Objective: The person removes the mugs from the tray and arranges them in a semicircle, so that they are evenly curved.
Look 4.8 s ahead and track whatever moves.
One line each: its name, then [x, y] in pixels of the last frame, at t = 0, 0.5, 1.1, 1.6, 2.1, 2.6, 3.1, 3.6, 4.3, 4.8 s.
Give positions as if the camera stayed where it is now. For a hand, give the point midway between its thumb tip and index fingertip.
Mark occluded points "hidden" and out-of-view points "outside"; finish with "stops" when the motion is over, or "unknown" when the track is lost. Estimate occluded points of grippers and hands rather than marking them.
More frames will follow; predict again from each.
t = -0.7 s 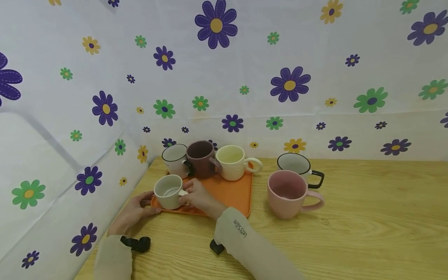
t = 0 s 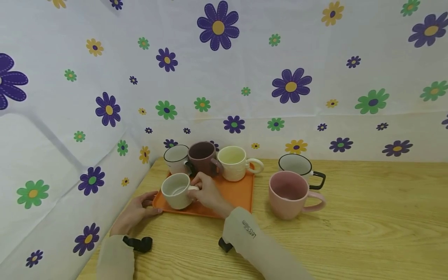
small off-white mug: [176, 191] [182, 184] [189, 174] [198, 164] [206, 159] [220, 150] [234, 144] [250, 143] [268, 142] [279, 139]
right hand: [191, 189] [198, 182] [206, 172] [215, 162] [223, 156] [238, 147] [251, 142] [266, 140] [283, 140] [294, 138]

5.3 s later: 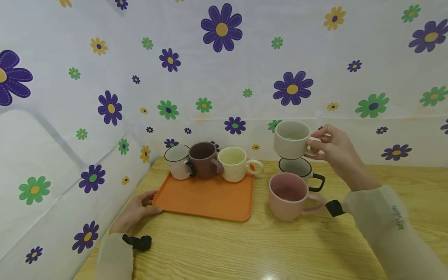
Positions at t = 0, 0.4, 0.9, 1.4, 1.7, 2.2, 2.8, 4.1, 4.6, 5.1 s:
small off-white mug: [291, 140] [303, 141] [313, 143] [321, 146] [323, 148] [323, 158] hidden [317, 169] stops
right hand: [307, 139] [316, 140] [326, 143] [332, 147] [335, 149] [334, 158] unknown

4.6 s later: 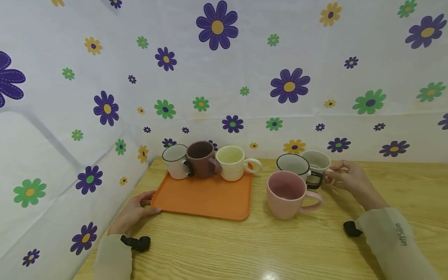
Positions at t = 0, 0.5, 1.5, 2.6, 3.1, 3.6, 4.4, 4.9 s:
right hand: [323, 170] [335, 157] [296, 131] [262, 137] [256, 141] [250, 149] [247, 160] [248, 154]

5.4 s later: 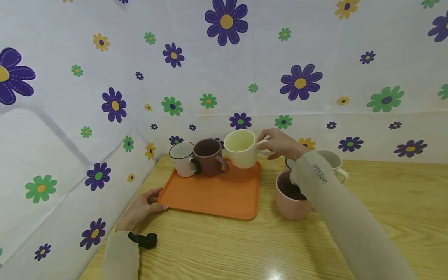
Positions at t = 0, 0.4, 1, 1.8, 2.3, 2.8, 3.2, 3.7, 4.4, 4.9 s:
large pale yellow mug with round handle: [242, 149] [245, 145] [246, 146] [255, 140] [263, 139] [280, 136] [291, 135] [303, 134] [323, 140] [333, 144]
right hand: [257, 145] [262, 142] [263, 141] [273, 136] [281, 134] [298, 134] [310, 134] [322, 134] [342, 140] [353, 146]

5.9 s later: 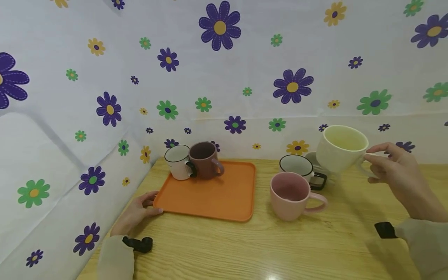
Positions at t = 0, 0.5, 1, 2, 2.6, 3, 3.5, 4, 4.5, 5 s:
large pale yellow mug with round handle: [342, 149] [359, 148] [364, 152] [355, 167] [358, 170] [360, 172] [358, 171] [358, 170] stops
right hand: [362, 153] [373, 153] [377, 157] [369, 175] [373, 180] [374, 177] [372, 171] [374, 167] [369, 165] [370, 168]

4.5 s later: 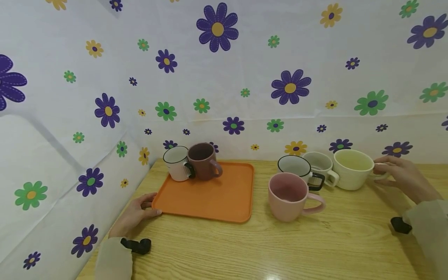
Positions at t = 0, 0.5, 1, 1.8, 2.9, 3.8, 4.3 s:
right hand: [367, 165] [368, 168] [377, 157] [357, 127] [293, 120] [247, 129] [230, 141]

